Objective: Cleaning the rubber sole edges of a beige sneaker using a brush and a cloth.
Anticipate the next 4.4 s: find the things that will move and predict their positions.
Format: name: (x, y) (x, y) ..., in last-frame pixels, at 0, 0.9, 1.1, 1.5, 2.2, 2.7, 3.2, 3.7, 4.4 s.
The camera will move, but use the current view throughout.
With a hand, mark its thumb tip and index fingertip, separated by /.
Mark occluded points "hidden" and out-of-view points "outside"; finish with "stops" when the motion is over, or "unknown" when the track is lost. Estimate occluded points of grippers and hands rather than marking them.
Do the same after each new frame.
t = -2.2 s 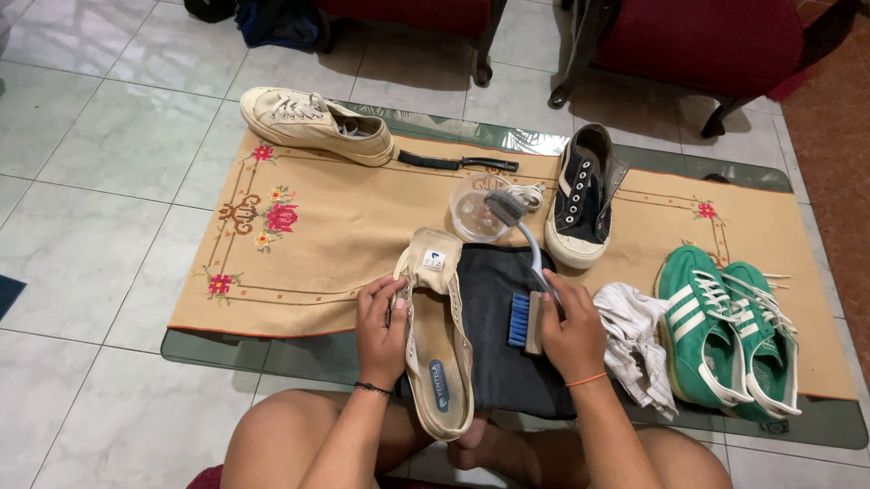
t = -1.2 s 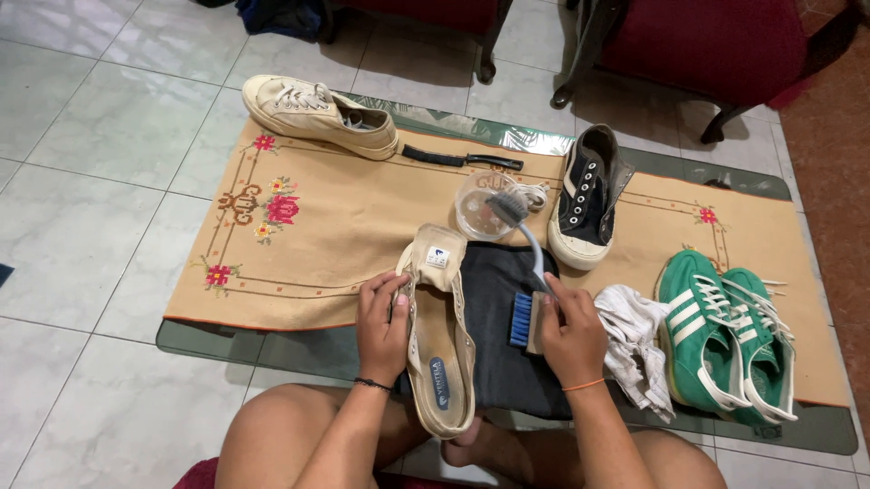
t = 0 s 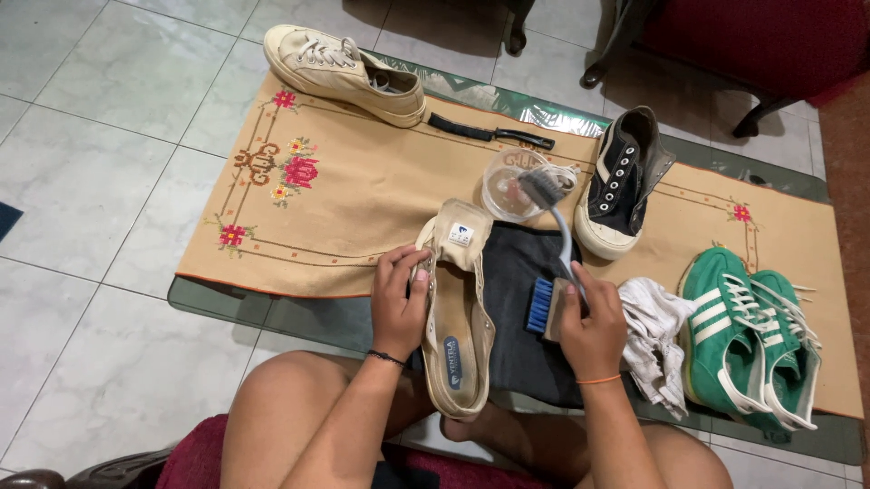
beige sneaker without laces: (454, 308) (454, 306) (456, 305) (454, 306) (475, 312) (481, 326) (458, 338) (449, 342) (441, 336)
left hand: (422, 270)/(429, 252) (422, 269)/(429, 252) (422, 269)/(428, 251) (421, 268)/(422, 249) (464, 302)/(481, 263) (498, 306)/(493, 298) (423, 293)/(427, 293) (441, 327)/(423, 298) (403, 311)/(405, 294)

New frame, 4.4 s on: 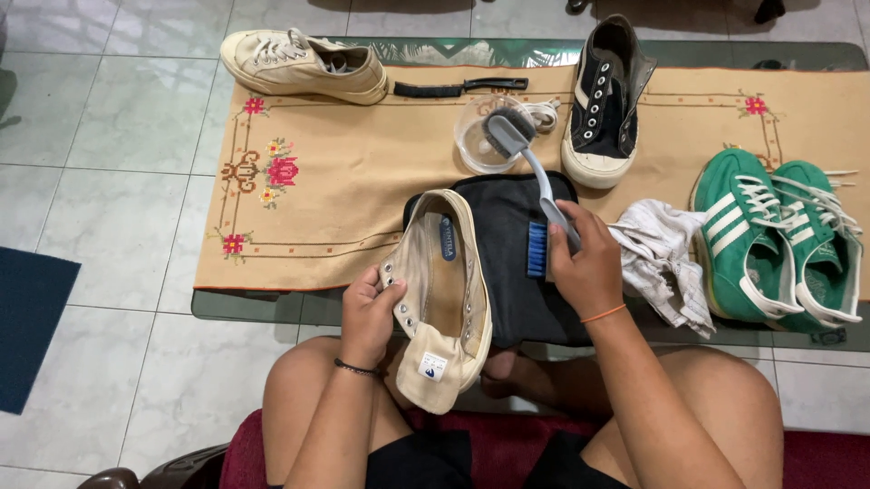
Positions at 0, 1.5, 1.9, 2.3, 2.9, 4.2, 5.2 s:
gray long-handled scrub brush: (540, 174) (529, 185) (459, 337) (436, 310) (433, 329) (425, 270) (429, 328)
left hand: (399, 282)/(400, 265) (397, 266)/(407, 253) (395, 264)/(409, 240) (400, 272)/(402, 239) (393, 270)/(399, 241) (366, 266)/(388, 231) (345, 267)/(391, 225)
right hand: (556, 226)/(557, 201) (568, 240)/(562, 229) (493, 392)/(487, 349) (448, 371)/(446, 330) (449, 382)/(445, 342) (432, 327)/(433, 293) (439, 388)/(440, 344)

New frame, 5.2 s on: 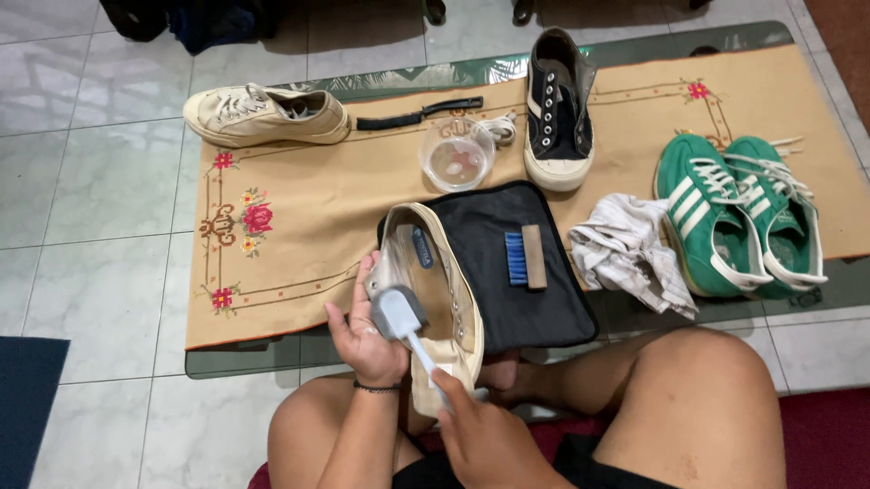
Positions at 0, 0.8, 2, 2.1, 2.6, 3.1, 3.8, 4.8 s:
gray long-handled scrub brush: (420, 352) (418, 325) (412, 288) (409, 293) (410, 310) (420, 337) (419, 306) (429, 310)
left hand: (329, 305)/(369, 256) (334, 301)/(367, 254) (339, 305)/(370, 252) (338, 306)/(369, 253) (337, 305)/(366, 253) (337, 304)/(364, 253) (355, 301)/(371, 251) (381, 305)/(377, 265)
right hand: (439, 410)/(434, 366) (434, 387)/(431, 346) (423, 348)/(424, 317) (424, 354)/(423, 318) (425, 365)/(424, 333) (438, 396)/(436, 356) (433, 358)/(431, 325) (441, 368)/(436, 332)

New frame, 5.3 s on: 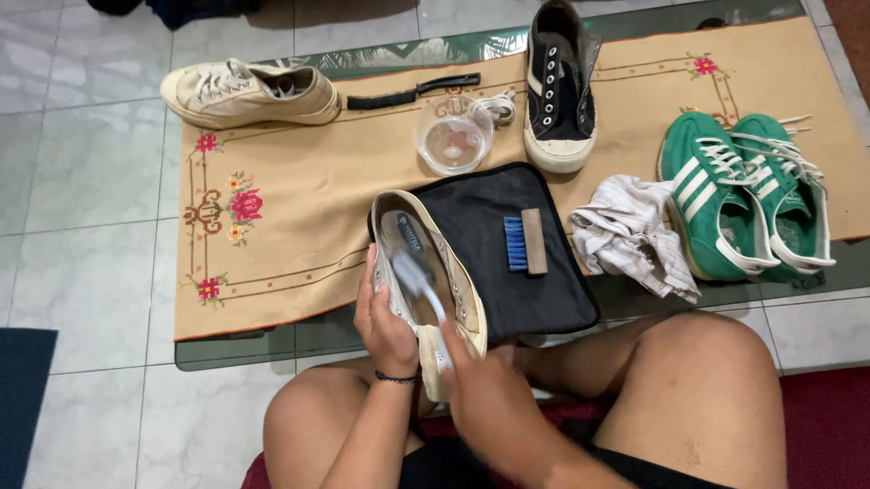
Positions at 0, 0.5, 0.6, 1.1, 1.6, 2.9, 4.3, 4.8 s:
gray long-handled scrub brush: (432, 300) (429, 307) (441, 334) (444, 336) (447, 339) (408, 258) (432, 297) (413, 265)
left hand: (380, 290)/(375, 251) (382, 292)/(369, 253) (382, 293)/(361, 254) (377, 294)/(371, 255) (372, 292)/(370, 250) (383, 292)/(387, 254) (374, 273)/(385, 235) (375, 280)/(385, 252)
right hand: (446, 373)/(444, 320) (442, 382)/(436, 325) (448, 412)/(444, 347) (450, 417)/(446, 351) (455, 413)/(452, 350) (416, 315)/(413, 278) (441, 348)/(439, 310) (422, 338)/(424, 295)

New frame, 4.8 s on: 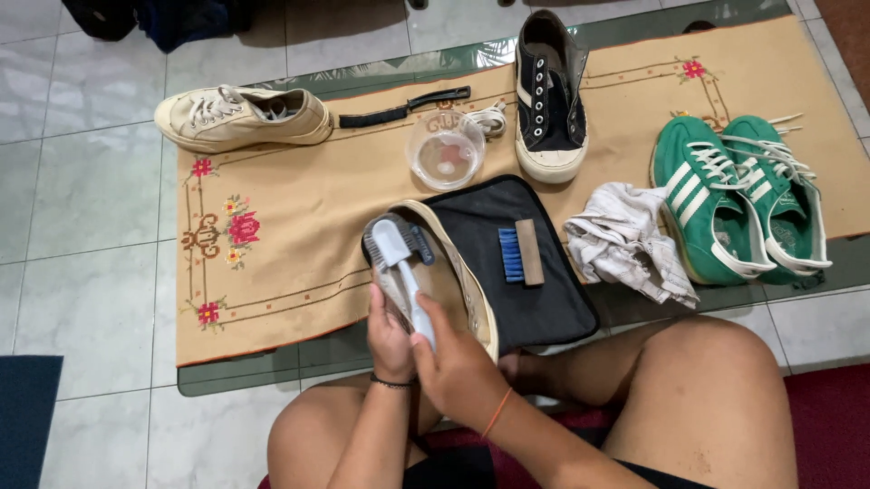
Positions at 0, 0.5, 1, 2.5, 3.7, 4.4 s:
gray long-handled scrub brush: (408, 278) (390, 305) (437, 314) (423, 264) (452, 330) (418, 261)
left hand: (372, 294)/(381, 266) (335, 303)/(384, 258) (382, 289)/(381, 254) (378, 283)/(386, 252) stops
right hand: (419, 351)/(421, 307) (411, 372)/(411, 324) (453, 368)/(448, 327) (432, 318)/(433, 285) (460, 365)/(463, 338) (430, 303)/(433, 281)

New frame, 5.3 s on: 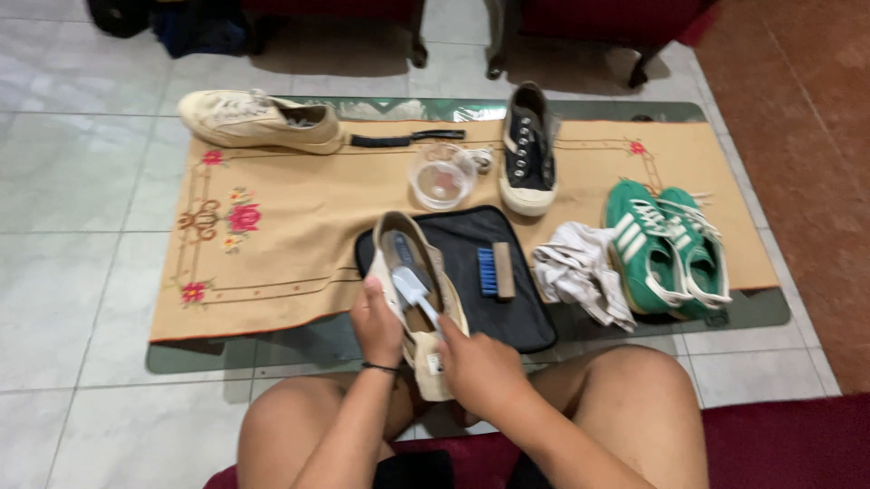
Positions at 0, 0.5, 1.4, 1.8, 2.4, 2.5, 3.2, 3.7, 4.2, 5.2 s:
gray long-handled scrub brush: (430, 312) (425, 293) (439, 327) (421, 294) (436, 317) (436, 309) (410, 265) (417, 265) (431, 307) (439, 348)
left hand: (370, 284)/(385, 275) (375, 286)/(384, 269) (374, 282)/(382, 263) (373, 281)/(396, 278) (375, 281)/(399, 281) (380, 280)/(400, 275) (381, 282)/(390, 265) (373, 278)/(397, 274) (370, 277)/(391, 261) (364, 278)/(380, 258)
right hand: (442, 346)/(442, 324) (434, 330)/(436, 312) (441, 361)/(439, 335) (421, 338)/(423, 308) (435, 351)/(435, 324) (439, 340)/(439, 320) (407, 305)/(411, 283) (420, 311)/(425, 279) (436, 362)/(440, 314) (440, 383)/(446, 352)

